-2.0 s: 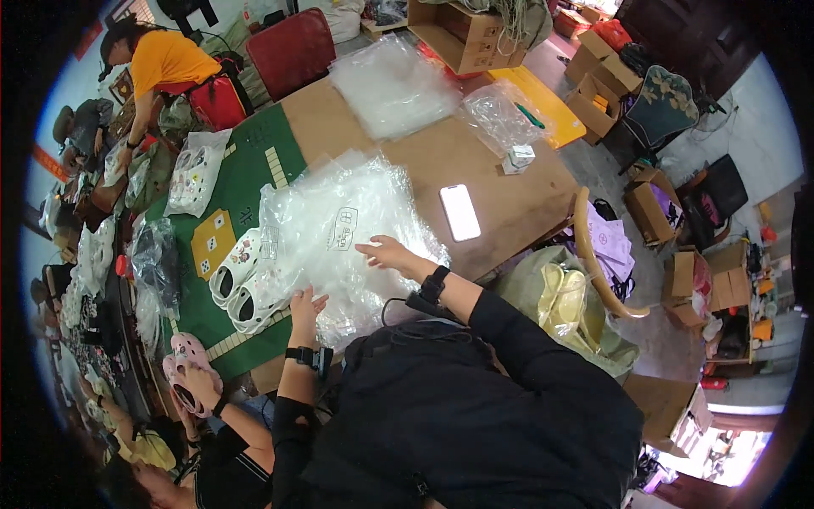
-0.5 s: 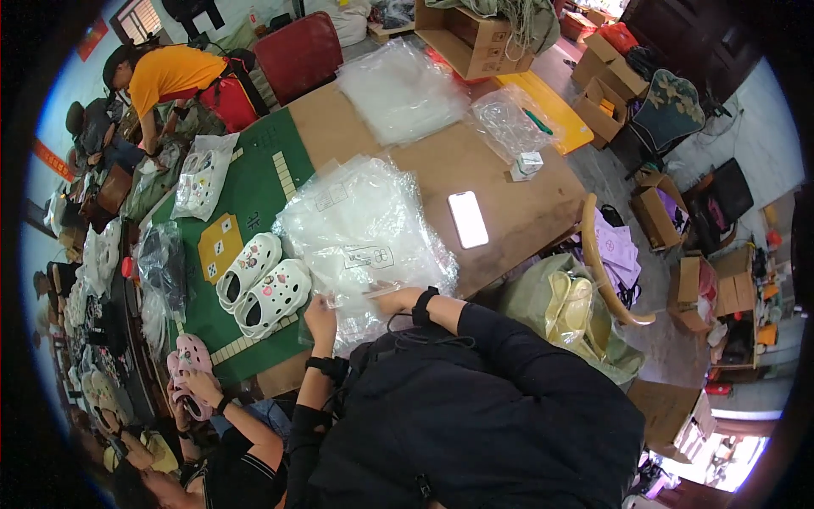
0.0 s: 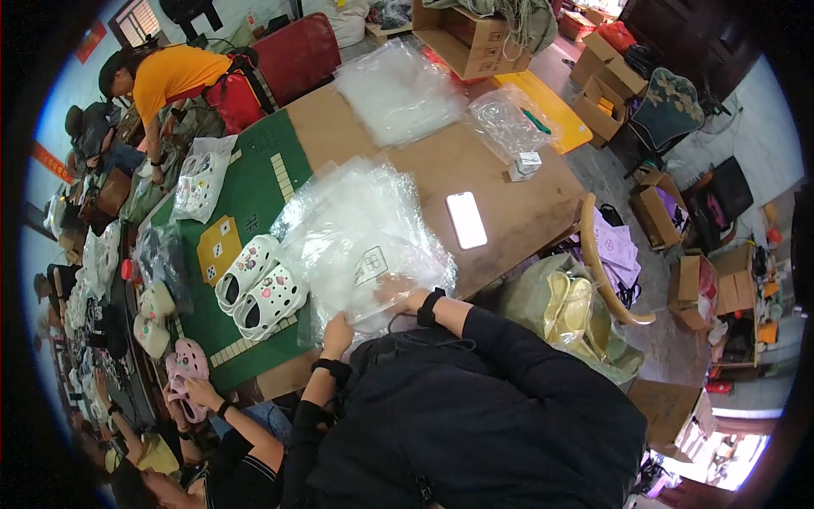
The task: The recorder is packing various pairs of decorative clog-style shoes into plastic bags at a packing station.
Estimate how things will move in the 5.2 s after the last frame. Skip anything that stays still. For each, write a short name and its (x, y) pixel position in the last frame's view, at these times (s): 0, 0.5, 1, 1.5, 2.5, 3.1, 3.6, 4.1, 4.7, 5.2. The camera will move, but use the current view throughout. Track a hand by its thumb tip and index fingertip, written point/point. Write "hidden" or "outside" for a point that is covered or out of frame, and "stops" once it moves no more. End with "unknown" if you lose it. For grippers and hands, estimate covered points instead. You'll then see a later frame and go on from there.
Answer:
pair of white clogs with charms: (261, 288) (261, 288) (261, 288) (261, 288) (266, 281) (272, 279) (272, 284) (262, 264) (314, 237) (315, 245)
left hand: (348, 322)/(346, 320) (343, 316)/(331, 300) (340, 320)/(329, 302) (302, 311)/(289, 299) (276, 288)/(246, 284) (272, 275)/(260, 269) (263, 277)/(266, 282) (254, 259)/(261, 244) (299, 225)/(304, 210) (351, 251)/(353, 240)
right hand: (380, 305)/(368, 278) (383, 307)/(368, 286) (383, 304)/(370, 287) (376, 307)/(367, 283) (338, 288)/(331, 278) (347, 279)/(342, 283) (352, 271)/(347, 281) (363, 278)/(360, 292) (373, 297)/(373, 307) (370, 297)/(367, 309)

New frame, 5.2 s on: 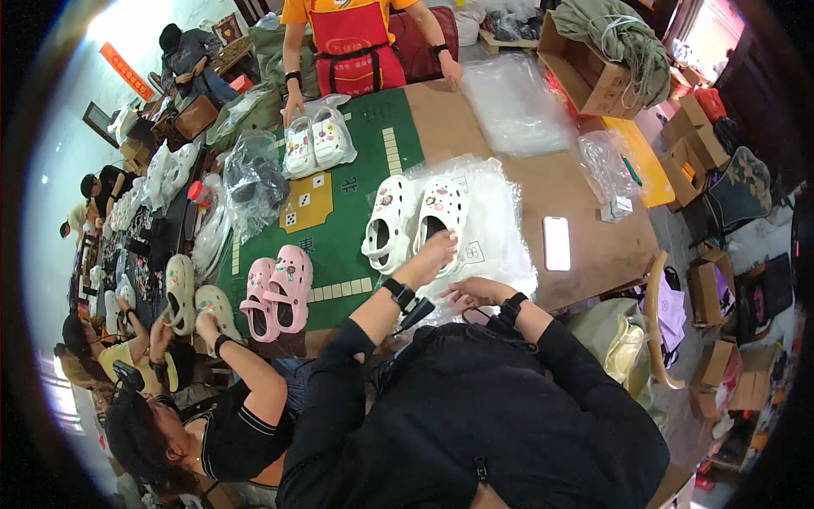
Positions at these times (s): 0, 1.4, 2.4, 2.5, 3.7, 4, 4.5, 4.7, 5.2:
clear plastic bag with printed logo: (471, 261) (441, 269) (432, 268) (433, 267) (404, 140) (376, 151) stops
pair of white clogs with charms: (415, 223) (417, 223) (412, 222) (412, 220) (455, 152) (409, 128) (398, 134) (377, 131) (498, 95)
left hand: (450, 239)/(452, 229) (434, 307)/(440, 290) (436, 309)/(446, 291) (436, 309)/(446, 292) (396, 182)/(384, 160) (390, 229)/(386, 213) (363, 313)/(362, 305) (326, 302)/(319, 296) (281, 287)/(271, 286)
right hand: (451, 288)/(443, 298) (390, 260)/(389, 231) (421, 227)/(419, 214) (423, 226)/(421, 213) (485, 160)/(483, 147) (434, 132)/(432, 125) (411, 136)/(422, 122) (397, 159)/(396, 145) (391, 286)/(386, 283)

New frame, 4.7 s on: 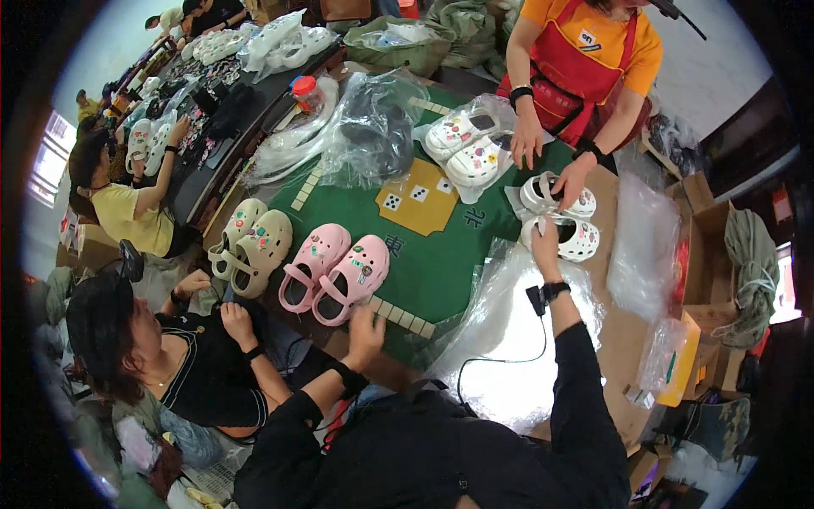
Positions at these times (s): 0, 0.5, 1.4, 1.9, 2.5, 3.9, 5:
pair of white clogs with charms: (558, 218) (673, 322) stops
pair of pink clogs with charms: (333, 274) (337, 268) (460, 302) (520, 339) (518, 340) (509, 335) (508, 341)
left hand: (382, 318)/(378, 307) (340, 262)/(329, 248) (435, 291)/(437, 281) (507, 332)/(507, 315) (475, 345)/(480, 318) (453, 344)/(456, 322) (467, 350)/(470, 340)
right hand: (535, 228)/(544, 213) (454, 352)/(450, 343) (487, 386)/(486, 375) (536, 379)/(546, 371) (492, 362)/(506, 351) (471, 363)/(477, 353) (533, 356)/(541, 337)

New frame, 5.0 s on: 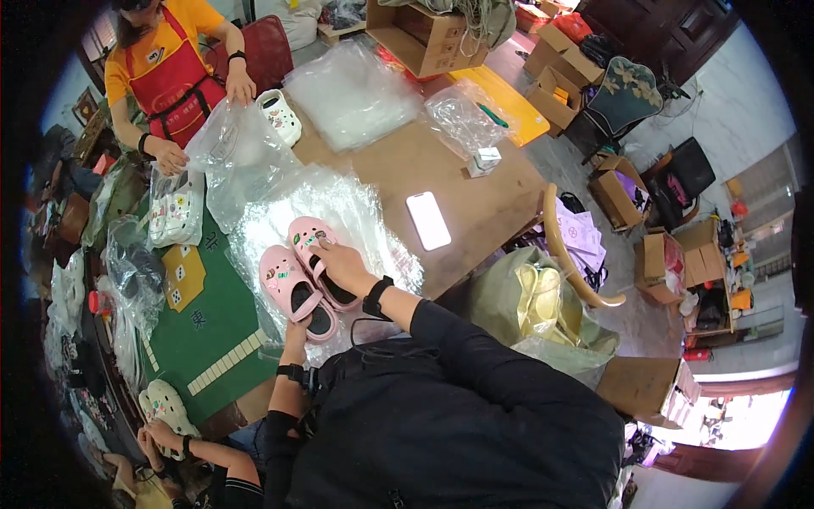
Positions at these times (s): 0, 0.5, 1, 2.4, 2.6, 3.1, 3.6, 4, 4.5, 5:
left hand: (308, 314)/(306, 306) (295, 304)/(301, 298) (308, 310)/(306, 304) (344, 336)/(341, 316) (338, 343)/(332, 324) (332, 341)/(329, 324) (292, 304)/(268, 288) (302, 302)/(280, 290) (321, 307)/(293, 297) (304, 306)/(286, 298)
right hand: (329, 262)/(314, 246) (322, 302)/(314, 288) (319, 325)/(312, 298) (322, 289)/(306, 271) (312, 287)/(301, 259) (319, 293)/(313, 287) (341, 265)/(331, 238) (337, 268)/(337, 232) (337, 292)/(349, 246) (331, 283)/(344, 245)

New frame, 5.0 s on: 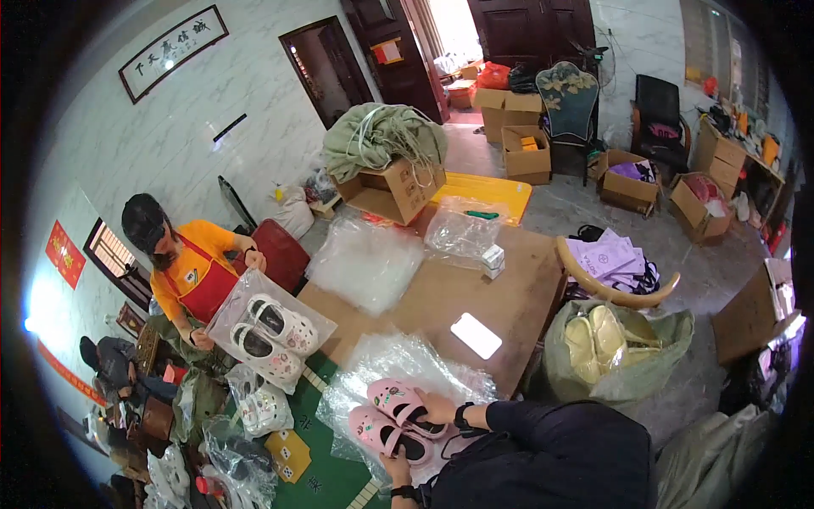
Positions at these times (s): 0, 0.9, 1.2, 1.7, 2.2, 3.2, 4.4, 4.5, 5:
pair of pink clogs with charms: (397, 419) (398, 423) (398, 419) (406, 413) (405, 414) (408, 413) (405, 414) (407, 413) (411, 409)
left hand: (404, 447)/(386, 447) (418, 450)/(401, 446) (421, 443)/(398, 441) (411, 442)/(398, 443) (431, 441)/(402, 445) (419, 440)/(407, 443) (413, 444)/(401, 445) (414, 443)/(403, 444) (423, 437)/(404, 440)
right hand: (418, 421)/(416, 388) (421, 436)/(418, 391) (432, 430)/(424, 384) (432, 405)/(429, 379) (437, 417)/(428, 378) (437, 397)/(430, 379) (439, 410)/(429, 377) (437, 406)/(429, 377) (437, 398)/(436, 377)

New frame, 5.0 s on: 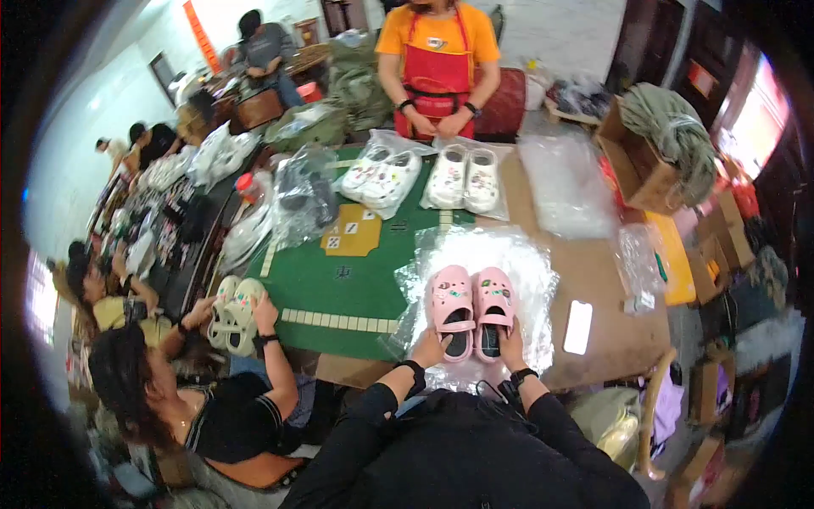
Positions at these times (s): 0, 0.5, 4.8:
left hand: (452, 340)/(436, 325) (446, 350)/(431, 334) (382, 300)/(378, 288)
right hand: (498, 328)/(514, 314) (475, 348)/(505, 316) unknown

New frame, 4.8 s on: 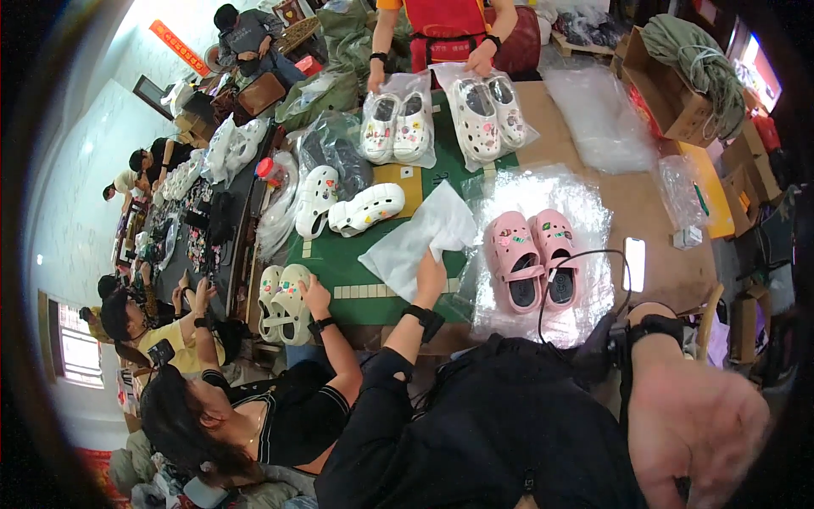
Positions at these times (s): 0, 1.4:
frosted plastic bag: (422, 242) (467, 151)
left hand: (440, 256)/(434, 244) (456, 289)/(458, 277)

